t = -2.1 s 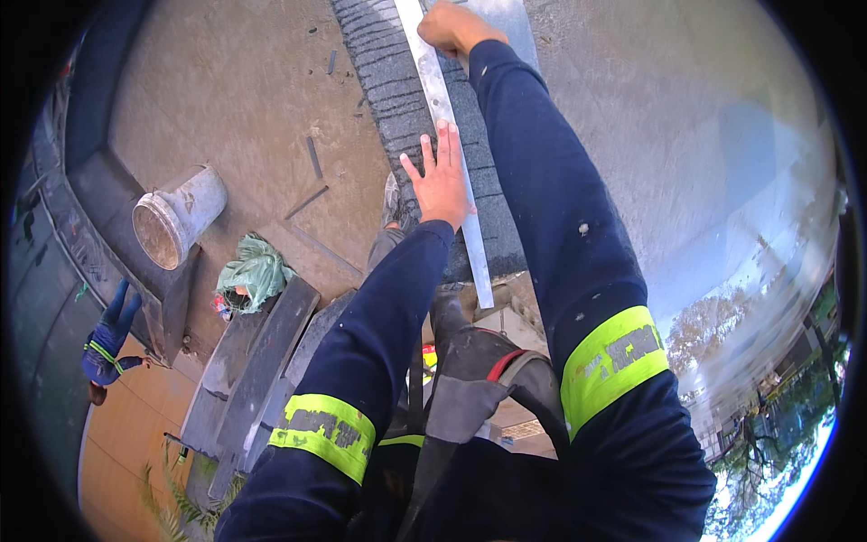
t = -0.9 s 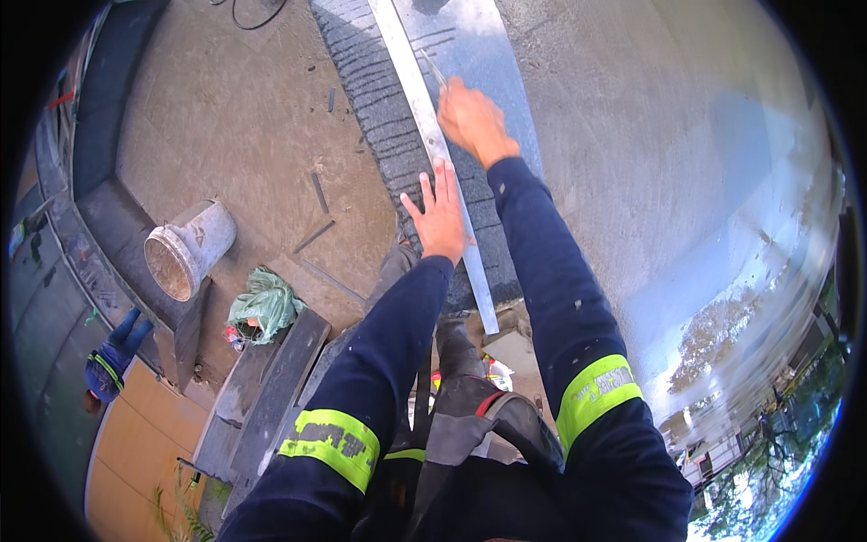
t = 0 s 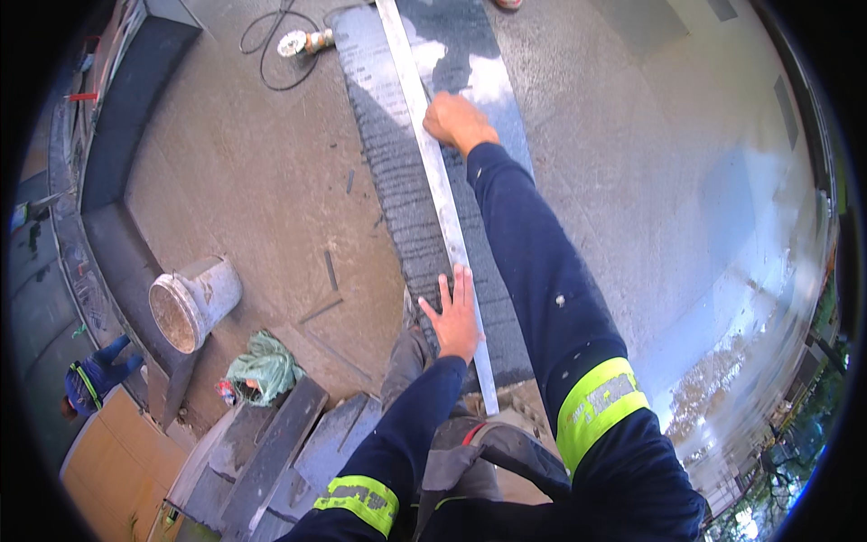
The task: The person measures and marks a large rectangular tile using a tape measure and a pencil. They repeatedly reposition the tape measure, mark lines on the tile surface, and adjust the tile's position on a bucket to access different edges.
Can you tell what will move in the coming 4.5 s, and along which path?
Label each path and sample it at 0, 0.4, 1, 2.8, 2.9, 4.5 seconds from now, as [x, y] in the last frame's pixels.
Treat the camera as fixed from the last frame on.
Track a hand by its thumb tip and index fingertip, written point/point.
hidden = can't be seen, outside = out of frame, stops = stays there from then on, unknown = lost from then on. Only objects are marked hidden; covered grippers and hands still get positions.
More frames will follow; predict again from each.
thin pointed gray marking tool: hidden hidden [490, 349] hidden hidden [432, 495]
left hand: [478, 333]/[466, 269] [479, 335]/[465, 270] [475, 326]/[461, 264] [474, 330]/[457, 265] [475, 330]/[457, 262] [253, 435]/[257, 420]
right hand: [433, 111]/[440, 111] [451, 146]/[457, 156] [493, 370]/[498, 364] [498, 422]/[501, 417] [516, 487]/[517, 487] [421, 499]/[414, 499]

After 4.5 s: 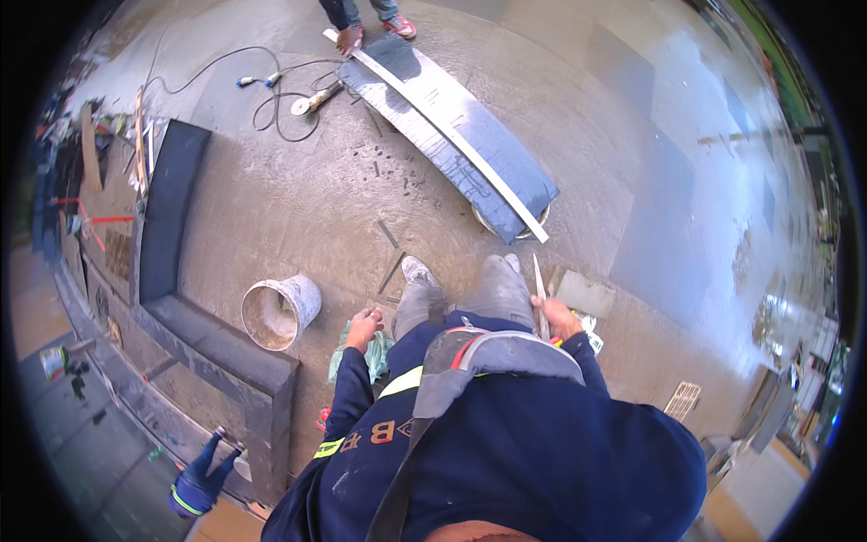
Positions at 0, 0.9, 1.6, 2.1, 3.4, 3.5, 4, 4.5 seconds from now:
thin pointed gray marking tool: [539, 287] [483, 207] [440, 131] [343, 88] [305, 58] [274, 65] [235, 102] [212, 78]
left hand: [381, 308]/[378, 310] [300, 283]/[304, 288] [288, 220]/[291, 219] [223, 206]/[229, 206] [326, 217]/[329, 219] [337, 216]/[343, 218] [258, 218]/[263, 222] [146, 198]/[141, 208]
right hand: [534, 296]/[530, 308] [482, 220]/[482, 234] [435, 139]/[438, 150] [340, 100]/[345, 109] [314, 58]/[322, 58] [279, 65]/[291, 62] [239, 102]/[251, 102] [209, 82]/[216, 83]

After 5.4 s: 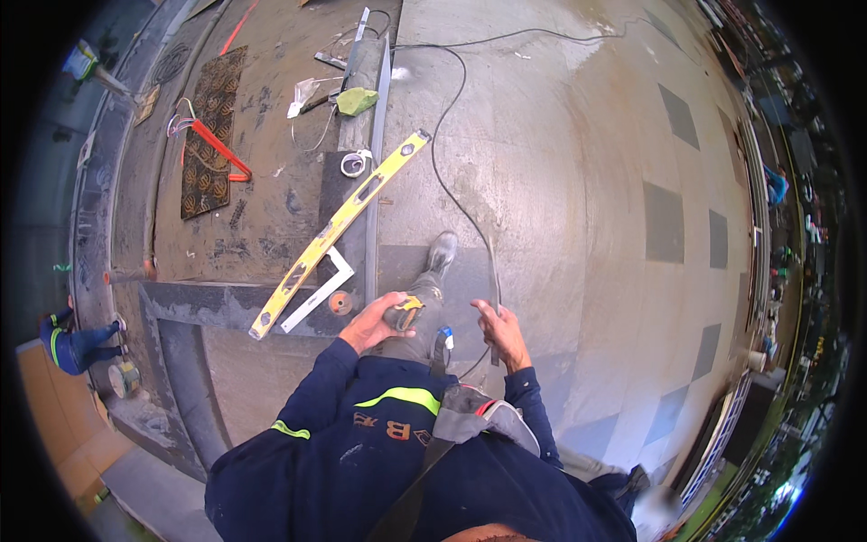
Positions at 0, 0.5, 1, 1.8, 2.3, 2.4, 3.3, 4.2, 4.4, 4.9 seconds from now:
thin pointed gray marking tool: [496, 306] [566, 108] [531, 10] outside outside outside [429, 17] [375, 36] [368, 35] [365, 40]
black and yellow tape measure: [402, 313] [549, 105] [515, 13] outside outside outside outside outside stops
left hand: [400, 295]/[411, 299] [555, 126]/[538, 127] [513, 40]/[498, 39] outside/[430, 1] outside outside outside outside stops
right hand: [482, 305]/[474, 310] [558, 118]/[553, 125] [530, 14]/[530, 19] outside outside outside [435, 16]/[439, 21] [384, 33]/[387, 39] [377, 32]/[377, 39] [376, 38]/[373, 44]

